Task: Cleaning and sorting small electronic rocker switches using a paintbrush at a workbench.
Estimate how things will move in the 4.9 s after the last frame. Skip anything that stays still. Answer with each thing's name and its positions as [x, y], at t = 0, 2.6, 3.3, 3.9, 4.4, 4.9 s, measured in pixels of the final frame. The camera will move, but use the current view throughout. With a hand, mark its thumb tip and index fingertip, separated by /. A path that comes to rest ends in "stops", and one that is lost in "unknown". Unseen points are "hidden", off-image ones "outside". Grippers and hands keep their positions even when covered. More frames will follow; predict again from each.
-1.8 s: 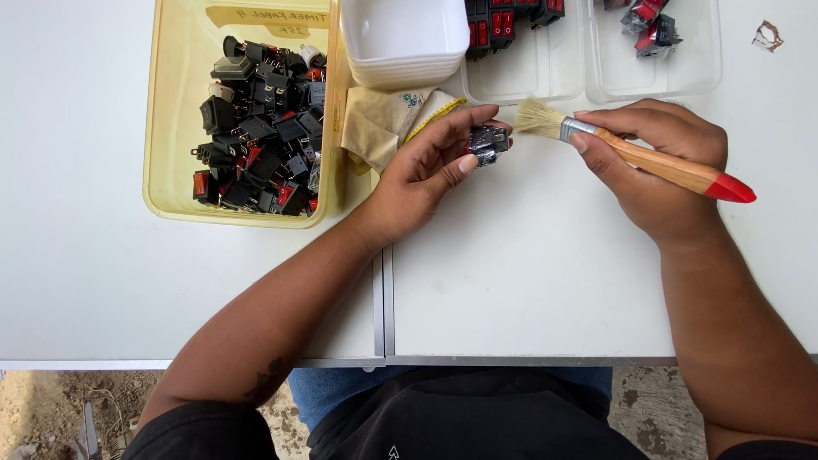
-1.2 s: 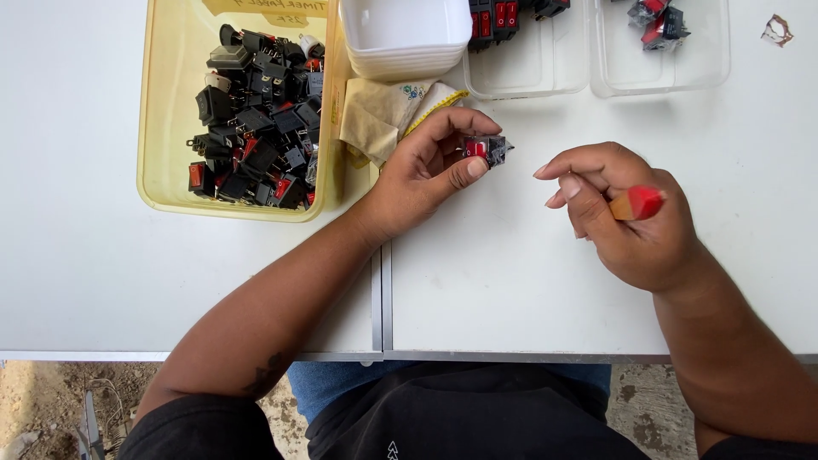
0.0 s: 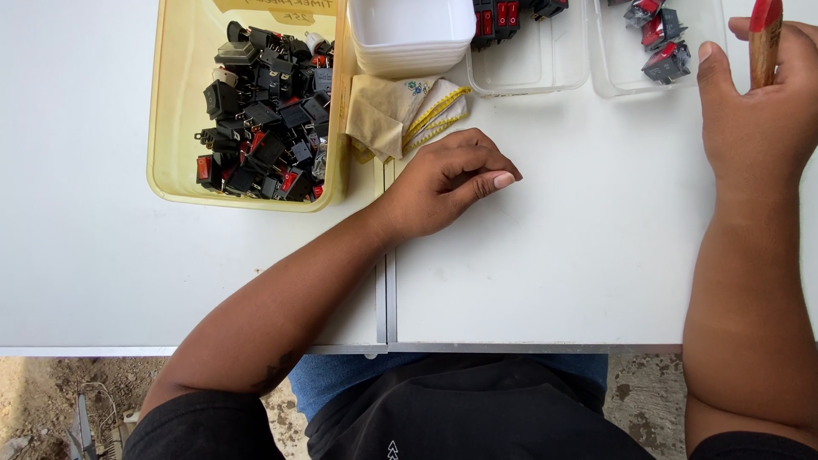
wooden paintbrush with red tip: [763, 54] [758, 69] [742, 74] [736, 82] [729, 85] [720, 83]
right hand: [710, 46]/[734, 29] [709, 56]/[702, 59] [698, 57]/[689, 65] [689, 57]/[683, 63] [682, 67]/[690, 57] [686, 66]/[681, 71]

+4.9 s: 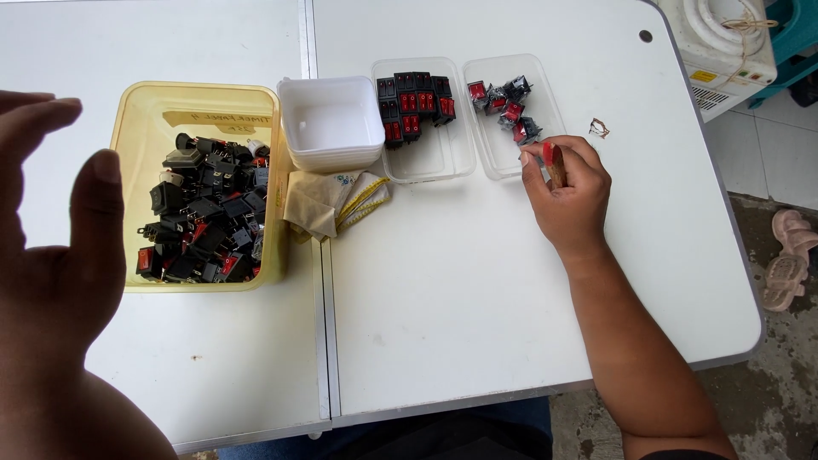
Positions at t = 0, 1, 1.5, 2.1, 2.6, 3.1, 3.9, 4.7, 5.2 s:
wooden paintbrush with red tip: [555, 166] [546, 169] [540, 172] [544, 175] [536, 179] [543, 182] [543, 184] [546, 191] [546, 192]
narrow black and red rocker switch: hidden hidden hidden hidden hidden [175, 201] [166, 184] [194, 200] hidden
left hand: [130, 158]/[118, 126] [167, 199]/[205, 187] [160, 186]/[183, 150] [189, 187]/[225, 175] [210, 238]/[262, 199] [177, 215]/[208, 185] [155, 174]/[165, 163] [188, 212]/[168, 192] [219, 255]/[224, 214]
right hand: [530, 155]/[529, 159] [519, 156]/[516, 158] [512, 160]/[510, 160] [513, 159]/[511, 160] [507, 165]/[508, 172] [513, 161]/[511, 160] stops

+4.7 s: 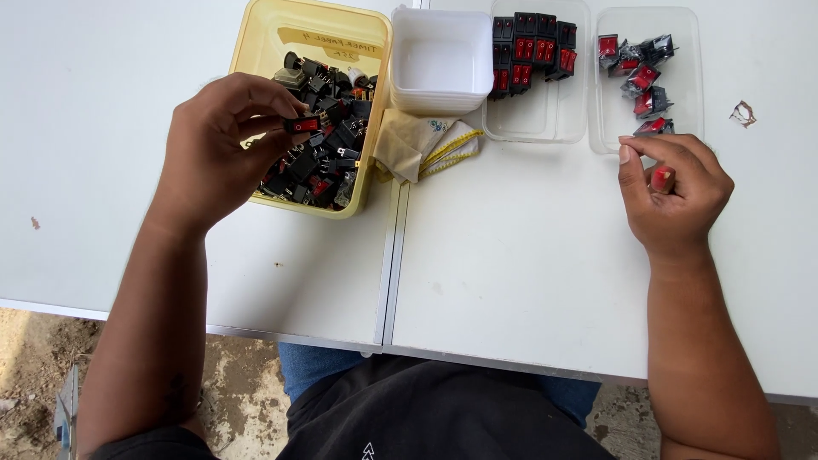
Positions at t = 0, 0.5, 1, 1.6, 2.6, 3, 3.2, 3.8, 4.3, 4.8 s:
narrow black and red rocker switch: hidden hidden [327, 135] [328, 117] hidden hidden hidden hidden hidden hidden
left hand: [297, 135]/[285, 114] [315, 181]/[324, 141] [323, 152]/[312, 138] [317, 129]/[314, 113] [288, 151]/[270, 161] [267, 128]/[256, 137] [222, 124]/[219, 119] [157, 158]/[186, 159] [317, 164]/[342, 142] [326, 133]/[312, 128]
right hand: [630, 142]/[629, 139] [629, 142]/[626, 140] [630, 142]/[628, 139] [621, 144]/[621, 141] [615, 144]/[613, 143] stops

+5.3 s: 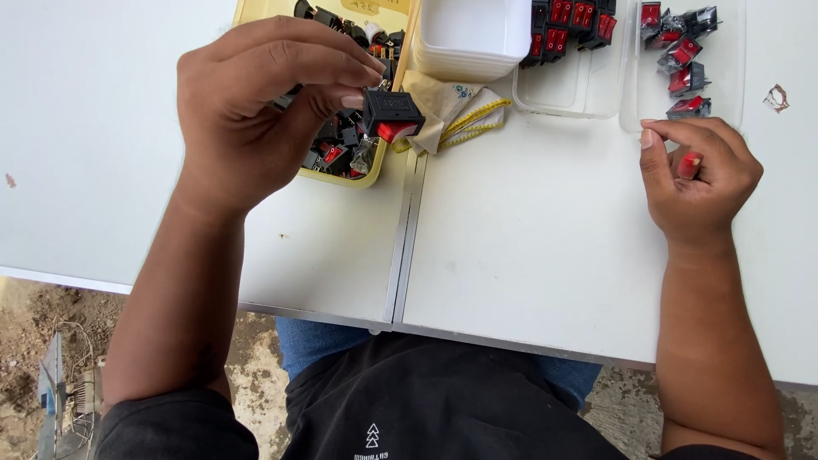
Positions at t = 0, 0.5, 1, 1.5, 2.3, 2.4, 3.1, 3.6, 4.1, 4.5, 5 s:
wooden paintbrush with red tip: [689, 166] [673, 172] [725, 185] [635, 201] [588, 211] [586, 210] [575, 215] [620, 205] [638, 187] [585, 204] [610, 228]
black rocker switch with red button: [392, 115] [603, 193] [645, 210] [579, 185] [544, 175] [542, 178] [531, 190] [518, 153] [519, 145] [517, 144] [523, 146]
left hand: [329, 72]/[358, 81] [408, 179]/[419, 173] [456, 226]/[467, 231] [508, 200]/[517, 180] [547, 198]/[550, 164] [543, 202]/[546, 165] [534, 188]/[543, 172] [509, 144]/[538, 151] [510, 135]/[539, 127] [505, 144]/[534, 127] [513, 155]/[532, 136]
right hand: [650, 129]/[650, 125] [620, 158]/[627, 144] [656, 215]/[679, 189] [559, 207]/[587, 164] [535, 195]/[546, 167] [533, 191]/[543, 165] [523, 199]/[536, 168] [580, 190]/[585, 157] [613, 135]/[596, 134] [572, 164]/[558, 162] [583, 186]/[568, 177]

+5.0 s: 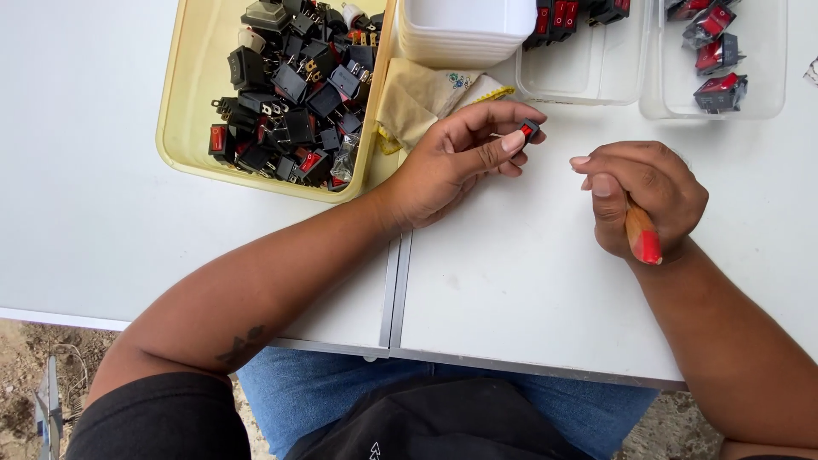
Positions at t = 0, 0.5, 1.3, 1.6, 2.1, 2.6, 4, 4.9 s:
wooden paintbrush with red tip: [638, 225] [683, 180] [709, 205] [643, 232] [704, 186] [757, 177] [722, 232] [779, 152]
black rocker switch with red button: [528, 130] [513, 130] [523, 134] [523, 136] [534, 156] [533, 153] [497, 156] [473, 102]
small white plastic tub: [468, 15] [468, 15] [468, 15] [468, 15] [468, 15] [468, 15] [646, 159] [565, 144]
left hand: [516, 142]/[538, 119] [504, 126]/[531, 116] [512, 132]/[536, 127] [508, 132]/[541, 126] [529, 160]/[546, 135] [530, 161]/[550, 132] [479, 136]/[517, 154] [438, 90]/[490, 93]
right hand: [603, 176]/[584, 165] [726, 193]/[607, 148] [721, 245]/[654, 145] [575, 218]/[591, 180] [654, 165]/[651, 144] [754, 124]/[719, 87] [665, 210]/[669, 190] outside/[671, 111]

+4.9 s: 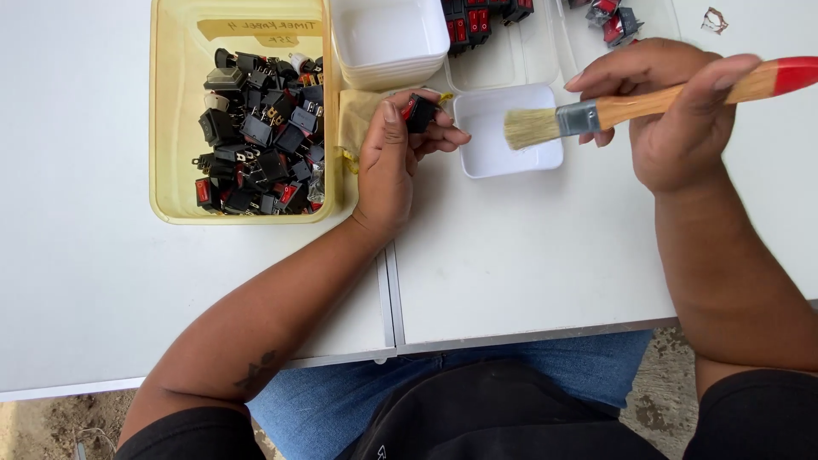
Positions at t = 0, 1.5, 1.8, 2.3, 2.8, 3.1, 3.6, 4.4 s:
wooden paintbrush with red tip: [658, 102] [545, 174] [566, 165] [559, 137] [590, 146] [596, 143] [600, 141] [528, 198]
black rocker switch with red button: [419, 114] [447, 117] [443, 115] [451, 123] [448, 128] [452, 128] [454, 135] [488, 169]
left hand: [387, 110]/[432, 104] [449, 131]/[431, 83] [447, 133]/[433, 105] [451, 143]/[447, 112] [449, 137]/[448, 116] [449, 139]/[450, 124] [453, 144]/[453, 127] [482, 180]/[485, 180]
right hand: [715, 90]/[579, 88] [503, 164]/[503, 139] [521, 154]/[528, 134] [518, 128]/[534, 109] [534, 133]/[540, 114] [541, 123]/[544, 112] [545, 131]/[545, 116] [482, 215]/[490, 144]

